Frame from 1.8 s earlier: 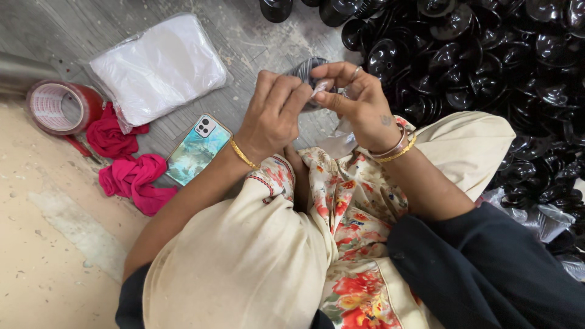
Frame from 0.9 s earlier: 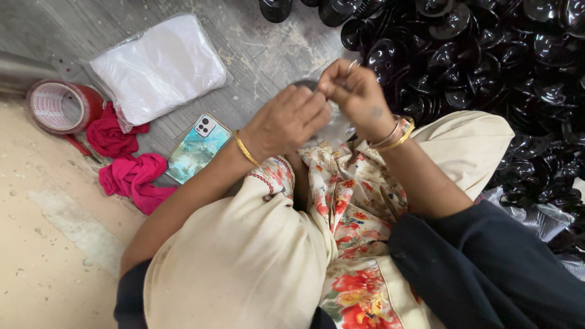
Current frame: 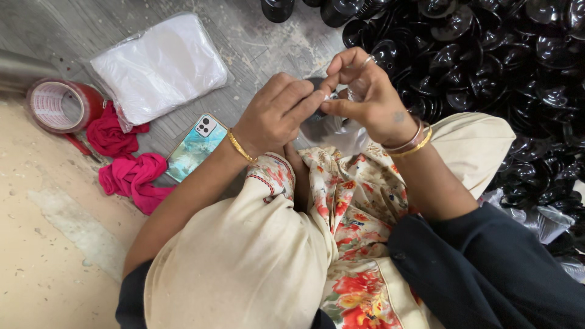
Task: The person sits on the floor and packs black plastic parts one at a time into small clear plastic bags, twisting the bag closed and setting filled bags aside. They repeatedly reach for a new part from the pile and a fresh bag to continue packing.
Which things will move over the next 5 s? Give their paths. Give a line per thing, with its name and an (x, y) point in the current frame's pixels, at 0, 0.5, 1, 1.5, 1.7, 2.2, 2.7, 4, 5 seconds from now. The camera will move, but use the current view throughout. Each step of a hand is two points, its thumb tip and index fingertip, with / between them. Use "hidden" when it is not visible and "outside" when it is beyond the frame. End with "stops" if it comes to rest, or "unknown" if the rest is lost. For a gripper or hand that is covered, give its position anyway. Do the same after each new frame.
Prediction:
clear bag filled with black plastic parts: (316, 101) (322, 88) (311, 106) (316, 115) (317, 116) (315, 100) (317, 96) (304, 98) hidden
small clear plastic bag: (344, 133) (430, 89) (410, 104) (349, 146) (348, 146) (409, 105) (406, 105) (368, 63) (343, 121)
left hand: (302, 110)/(319, 92) (315, 104)/(318, 96) (310, 113)/(316, 101) (308, 113)/(314, 101) (310, 114)/(316, 103) (319, 100)/(316, 90) (319, 102)/(318, 93) (309, 125)/(314, 116) unknown
right hand: (323, 107)/(331, 71) (329, 91)/(336, 77) (321, 103)/(326, 93) (329, 112)/(326, 110) (329, 114)/(330, 111) (326, 99)/(332, 90) (328, 101)/(333, 94) (328, 118)/(330, 110) (346, 93)/(348, 57)

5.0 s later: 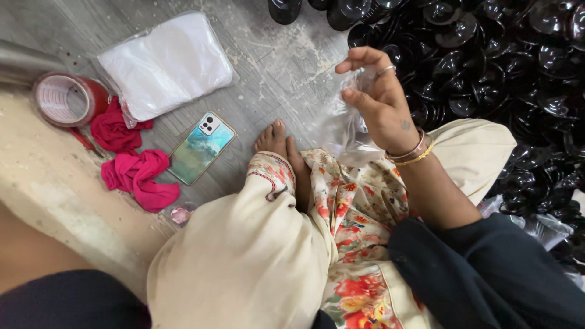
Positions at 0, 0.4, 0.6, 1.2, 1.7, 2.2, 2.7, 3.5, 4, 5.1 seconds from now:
small clear plastic bag: (346, 123) (345, 131) (350, 127) (358, 109) (348, 90) (327, 102) (325, 95) (305, 135) (289, 94) (297, 74)
stack of round black plastic parts: (284, 8) (284, 8) (292, 9) (292, 75) (282, 68) (282, 68) (282, 68) (282, 68) (282, 68) (299, 71)
right hand: (349, 96)/(352, 61) (353, 77)/(359, 74) (359, 71)/(366, 75) (379, 52)/(381, 52) (361, 82)/(355, 73) (352, 78)/(345, 97) (333, 91)/(336, 97) (330, 128)/(339, 135) (317, 70)/(327, 78) (314, 98)/(322, 95)

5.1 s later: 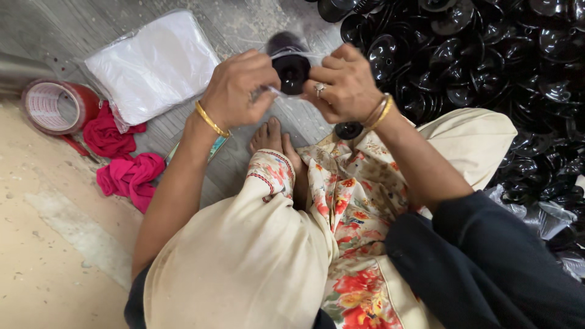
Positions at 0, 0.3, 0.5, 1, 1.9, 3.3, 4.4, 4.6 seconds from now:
small clear plastic bag: (290, 69) (305, 78) (304, 85) (291, 79) (316, 82) (314, 98) (323, 106) (321, 104)
stack of round black plastic parts: (290, 68) (304, 79) (305, 84) (290, 80) (316, 85) (315, 100) (324, 106) (322, 105)
left hand: (269, 93)/(268, 87) (288, 112)/(284, 108) (285, 92)/(285, 85) (261, 77)/(268, 67) (296, 85)/(311, 72) (300, 99)/(310, 86) (316, 134)/(325, 120) (320, 139)/(326, 132)
right hand: (309, 93)/(317, 90) (336, 74)/(330, 70) (343, 73)/(327, 54) (331, 72)/(336, 77) (314, 97)/(318, 94) (325, 88)/(319, 76) (342, 69)/(342, 79) (333, 77)/(334, 85)

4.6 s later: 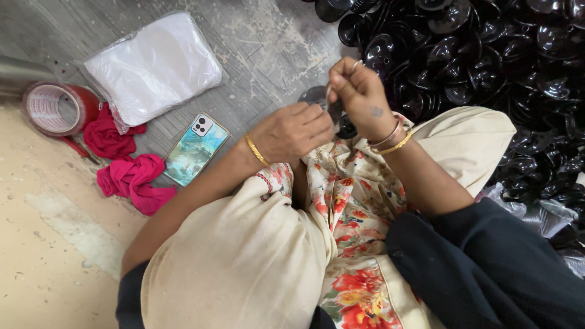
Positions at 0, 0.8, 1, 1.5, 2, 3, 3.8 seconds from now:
small clear plastic bag: (320, 103) (314, 121) (319, 131) (328, 77) (317, 105) (316, 108) (318, 92)
stack of round black plastic parts: (320, 104) (314, 123) (319, 135) (328, 77) (317, 106) (316, 108) (318, 92)
left hand: (319, 138)/(325, 132) (310, 92)/(310, 90) (306, 110)/(315, 101) (315, 99)/(317, 89) (304, 101)/(305, 97) (308, 118)/(309, 108) (303, 102)/(301, 96)
right hand: (332, 76)/(332, 84) (321, 95)/(328, 76) (330, 103)/(328, 74) (331, 91)/(341, 104) (329, 97)/(320, 83) (328, 112)/(327, 105) (340, 87)/(349, 77)

